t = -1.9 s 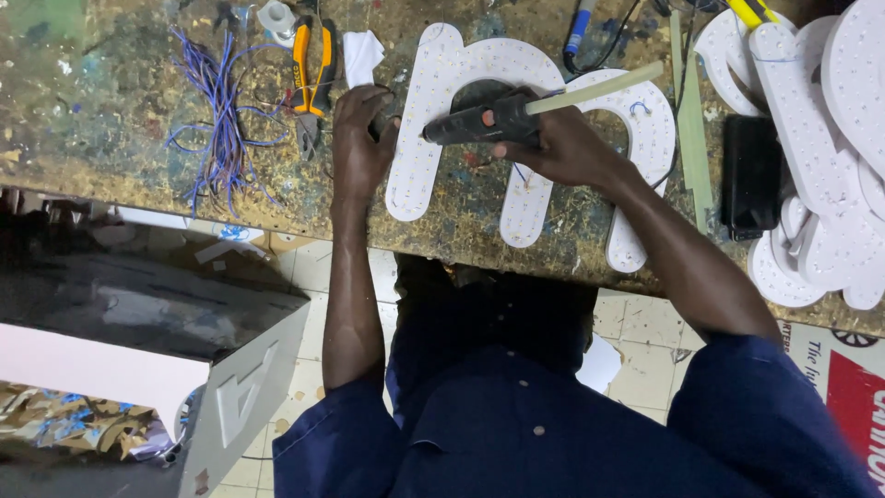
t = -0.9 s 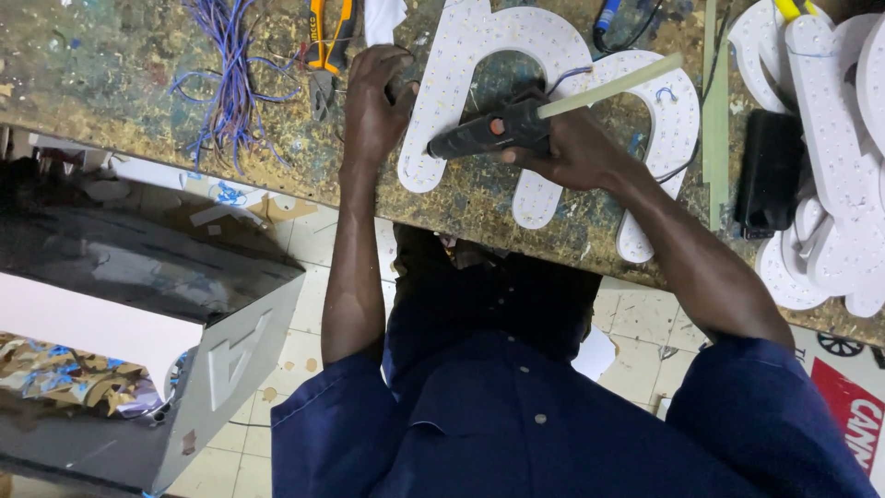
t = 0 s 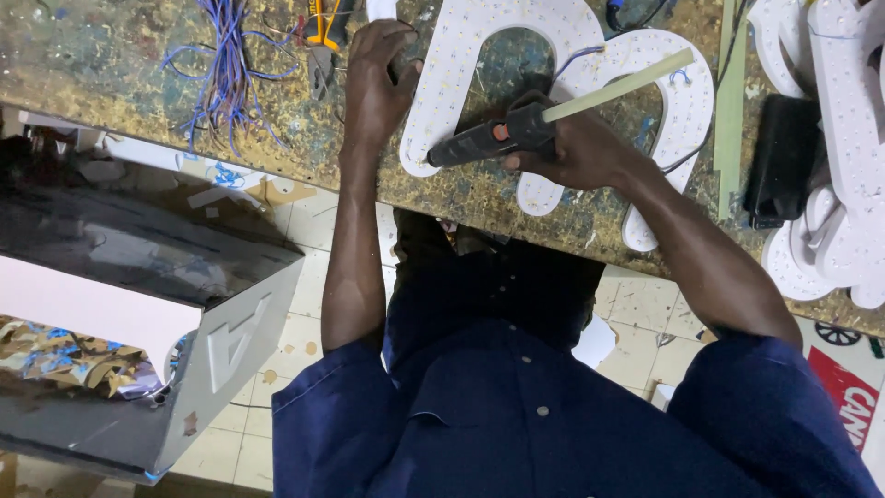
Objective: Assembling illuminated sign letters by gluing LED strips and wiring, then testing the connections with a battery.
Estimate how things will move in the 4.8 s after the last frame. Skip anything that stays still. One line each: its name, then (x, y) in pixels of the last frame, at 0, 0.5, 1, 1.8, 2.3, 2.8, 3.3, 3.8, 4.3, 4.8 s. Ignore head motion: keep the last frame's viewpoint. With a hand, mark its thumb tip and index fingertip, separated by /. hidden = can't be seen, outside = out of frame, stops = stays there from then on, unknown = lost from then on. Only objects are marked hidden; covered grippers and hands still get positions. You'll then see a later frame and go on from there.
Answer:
black hot glue gun: (506, 134) (498, 129) (495, 123) (489, 121) (530, 126) (525, 130) (529, 117) (630, 26) (841, 42) (846, 148)
white LED letter m: (574, 66) (574, 66) (574, 66) (574, 66) (574, 66) (574, 66) (574, 66) (574, 66) (574, 66) (566, 102)
left hand: (421, 63)/(416, 37) (420, 60)/(415, 35) (420, 62)/(414, 35) (420, 60)/(416, 34) (420, 63)/(417, 38) (421, 65)/(417, 37) (417, 64)/(417, 37) (413, 61)/(417, 38) (396, 53)/(405, 44) (573, 218)/(520, 146)
right hand: (509, 165)/(499, 131) (504, 160)/(492, 133) (498, 154)/(491, 120) (491, 152)/(486, 120) (530, 159)/(531, 115) (524, 162)/(529, 113) (525, 150)/(527, 105) (615, 72)/(617, 52) (819, 72)/(840, 29) (796, 183)/(844, 180)

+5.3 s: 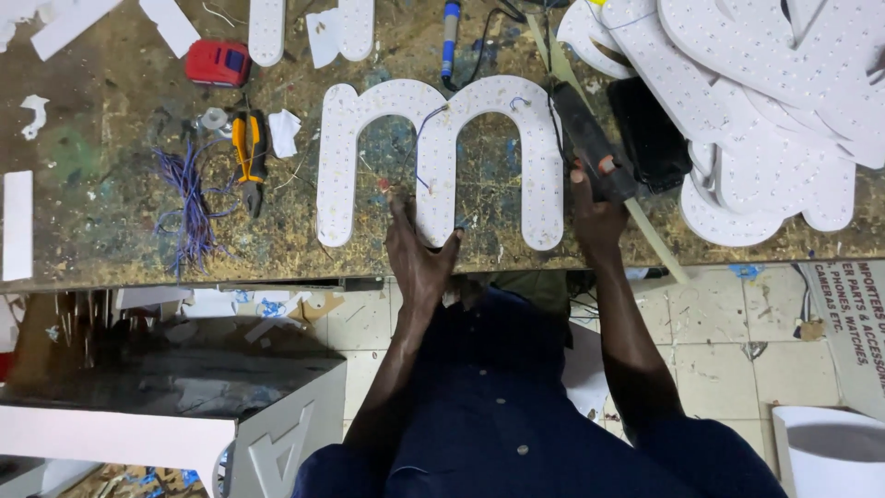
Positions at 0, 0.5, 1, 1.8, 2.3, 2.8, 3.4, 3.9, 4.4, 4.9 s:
black hot glue gun: (592, 144) (595, 129) (589, 129) (579, 132) (511, 139) (355, 2) (222, 30) (271, 50) (283, 39) (246, 42)
white LED letter m: (437, 152) (423, 146) (426, 150) (410, 147) (347, 155) (217, 75) outside outside outside outside
white LED letter h: (311, 19) (311, 19) (311, 19) (311, 19) (311, 19) (311, 19) (311, 19) (311, 19) outside outside
left hand: (462, 228)/(388, 194) (441, 224)/(366, 188) (377, 215)/(413, 194) (380, 225)/(402, 204) (326, 234)/(350, 212) (223, 176)/(249, 152) (66, 61)/(95, 46) (75, 67)/(110, 60) (242, 29)/(232, 10) (304, 51)/(260, 10)
right hand: (568, 168)/(602, 156) (576, 163)/(605, 149) (580, 162)/(620, 145) (589, 165)/(614, 147) (510, 150)/(554, 116) (425, 57)/(447, 47) (347, 117)/(356, 51) (378, 151)/(380, 71) (387, 147)/(386, 71) (361, 124)/(357, 56)

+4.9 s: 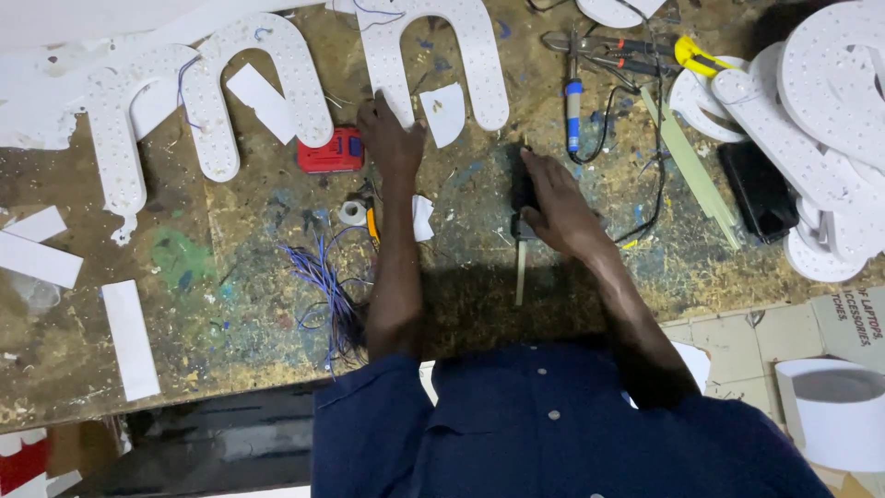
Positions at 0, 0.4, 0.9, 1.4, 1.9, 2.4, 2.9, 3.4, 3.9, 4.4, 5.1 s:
black hot glue gun: (526, 201) (543, 207) (619, 205) stops
white LED letter h: (394, 21) (416, 46) (460, 108) (505, 131) (482, 149) (456, 151) (455, 154) (457, 170) stops
red battery pack: (330, 149) (330, 149) (330, 149) (330, 149) (330, 149) (330, 149) (334, 142) (366, 147) (494, 229) (500, 214) (498, 213)
left hand: (418, 129)/(374, 94) (433, 149)/(378, 107) (508, 221)/(443, 195) (488, 247)/(457, 212) (413, 240)/(397, 221) (351, 251)/(350, 242) (356, 170)/(350, 122) (386, 175)/(355, 127) (473, 257)/(492, 229) (454, 229)/(436, 203) (407, 177)/(400, 170)
right hand: (524, 215)/(524, 155) (556, 245)/(556, 199) (617, 216)/(623, 178) (607, 210)/(607, 185) (583, 218)/(585, 196) (512, 236)/(558, 194) (510, 253)/(520, 213) (531, 249)/(531, 215) (503, 240)/(511, 207) (508, 237)/(522, 204) (509, 238)/(518, 204)

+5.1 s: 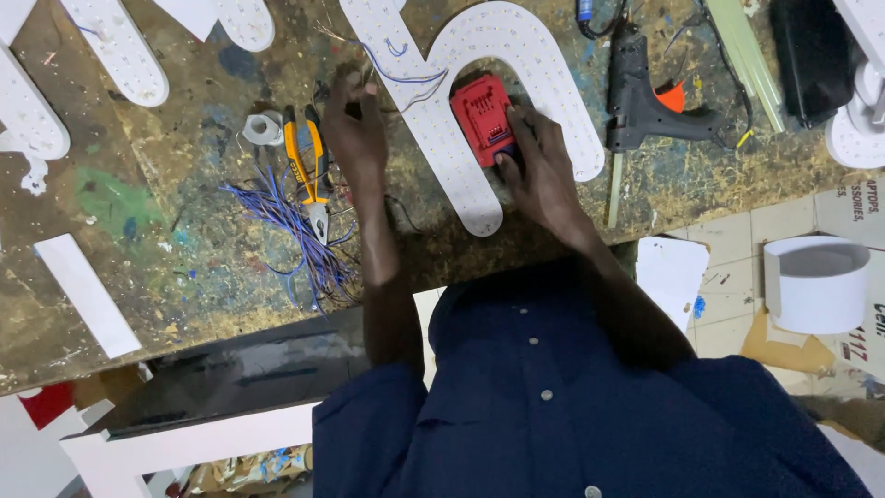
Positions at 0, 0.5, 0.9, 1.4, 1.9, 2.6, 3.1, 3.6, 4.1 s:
left hand: (368, 82)/(358, 73) (442, 107)/(446, 100) (473, 108)/(475, 102) (465, 106)/(467, 108) (465, 114)/(457, 67) (456, 125)/(473, 100) (467, 113)/(472, 128) (476, 104)/(480, 114) (453, 116)/(461, 123)
right hand: (500, 155)/(510, 110) (480, 102)/(462, 81) (477, 88)/(477, 80) (482, 77)/(481, 81) (463, 93)/(461, 104) (458, 118)/(452, 124) (477, 110)/(467, 111) (486, 104)/(477, 94) (465, 110)/(462, 107)

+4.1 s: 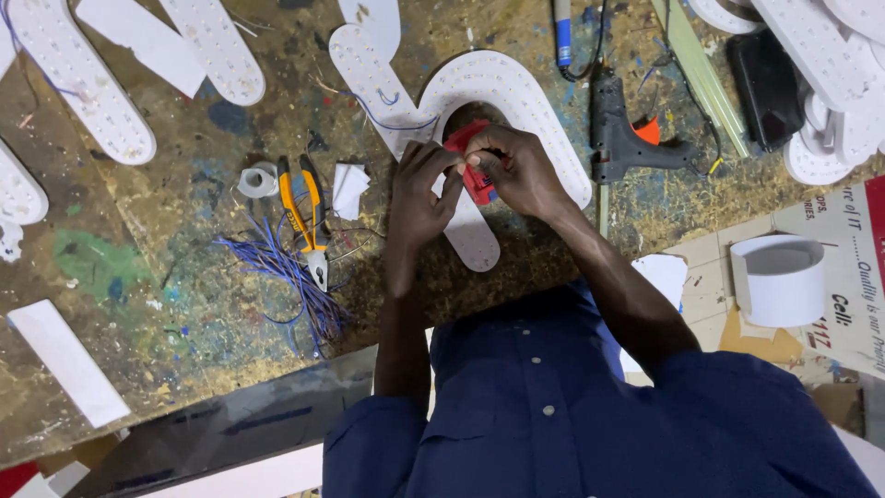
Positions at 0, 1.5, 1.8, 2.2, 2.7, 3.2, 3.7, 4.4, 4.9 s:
left hand: (457, 163)/(465, 169) (437, 143)/(459, 136) (449, 148)/(464, 139) (444, 149)/(471, 121) (452, 150)/(472, 139) (466, 154)/(469, 147) stops
right hand: (467, 155)/(463, 152) (457, 83)/(447, 82) (458, 84)/(447, 82) (464, 81)/(454, 81) (469, 78)/(458, 77) (467, 79)/(454, 85) (501, 132)/(480, 134) (482, 128)/(464, 125) (481, 130)/(466, 126)

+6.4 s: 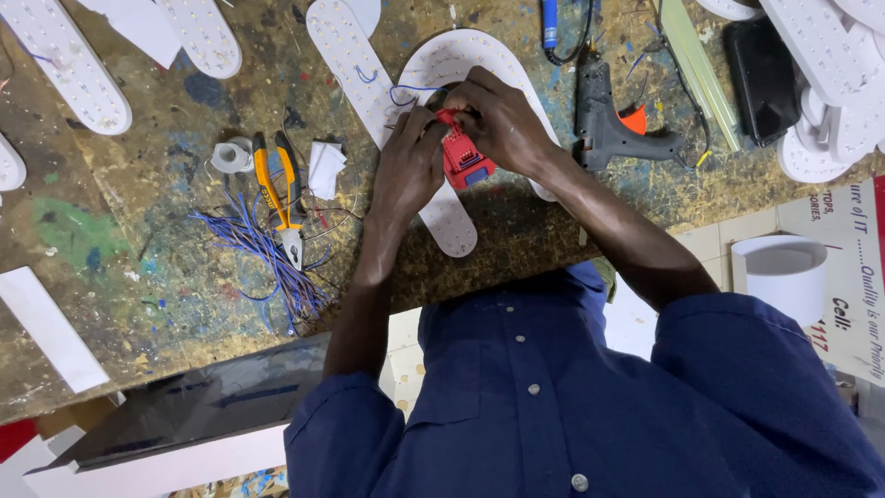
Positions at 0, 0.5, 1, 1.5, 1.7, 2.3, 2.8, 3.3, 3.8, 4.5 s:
red battery pack: (463, 152) (463, 152) (463, 152) (463, 152) (463, 152) (463, 152) (463, 152) (458, 153) (453, 154) (402, 137)
left hand: (441, 138)/(449, 129) (437, 138)/(448, 130) (436, 134)/(452, 131) (437, 135)/(450, 134) (443, 135)/(446, 134) (436, 137)/(455, 128) (440, 139)/(452, 131) (436, 141)/(447, 131) (342, 109)/(318, 102) (419, 156)/(382, 125)
right hand: (458, 111)/(445, 105) (460, 116)/(446, 109) (444, 128)/(438, 110) (452, 124)/(446, 116) (455, 125)/(444, 119) (451, 132)/(444, 129) (443, 140)/(432, 130) (459, 133)/(441, 132) (444, 141)/(442, 105) (390, 164)/(404, 107)

